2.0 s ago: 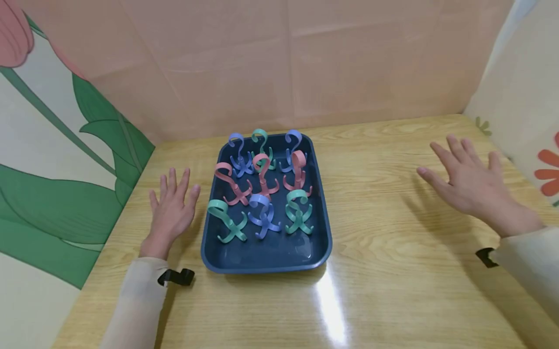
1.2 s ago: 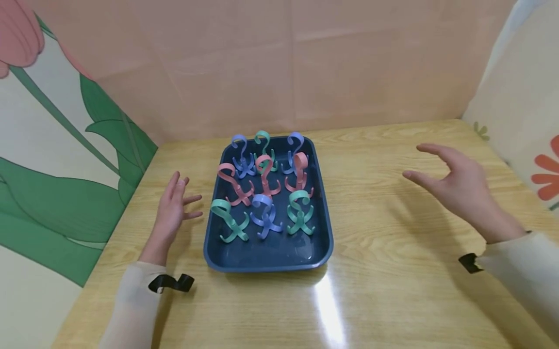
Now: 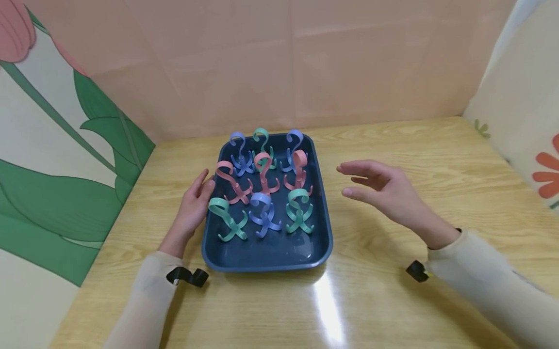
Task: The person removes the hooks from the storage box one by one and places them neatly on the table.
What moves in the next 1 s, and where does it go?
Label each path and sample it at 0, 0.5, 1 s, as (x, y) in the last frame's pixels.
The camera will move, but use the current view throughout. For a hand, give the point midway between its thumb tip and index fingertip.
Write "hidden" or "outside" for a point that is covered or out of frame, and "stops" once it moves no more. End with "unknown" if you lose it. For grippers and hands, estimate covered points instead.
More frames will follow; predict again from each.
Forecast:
right hand: (355, 180) (322, 191) (301, 195)

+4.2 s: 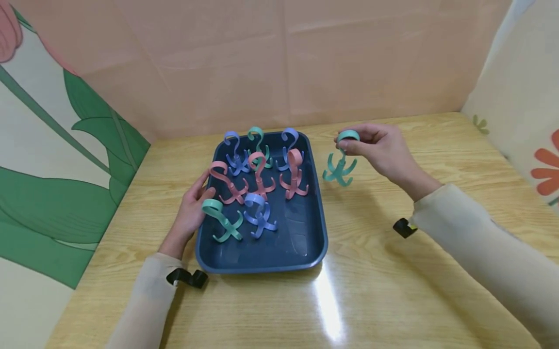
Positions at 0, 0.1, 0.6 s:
right hand: (351, 141) (350, 138) (348, 128)

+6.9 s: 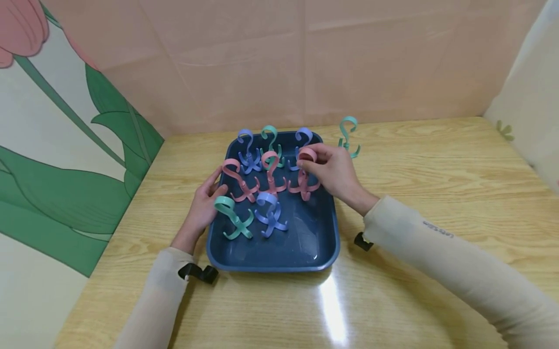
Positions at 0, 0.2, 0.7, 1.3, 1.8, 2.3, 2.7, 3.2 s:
pink plastic hook: (305, 175) (305, 174) (310, 166) (343, 153) (374, 146) (386, 142) stops
right hand: (309, 159) (309, 156) (317, 146) (351, 133) (383, 127) (395, 124) (395, 121) (392, 118)

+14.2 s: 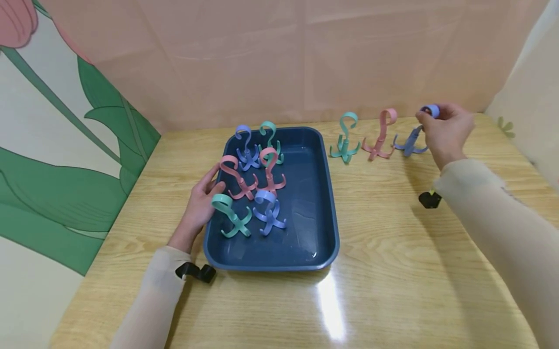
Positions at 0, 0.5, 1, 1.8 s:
right hand: (431, 108) (429, 112) (437, 104) (396, 110)

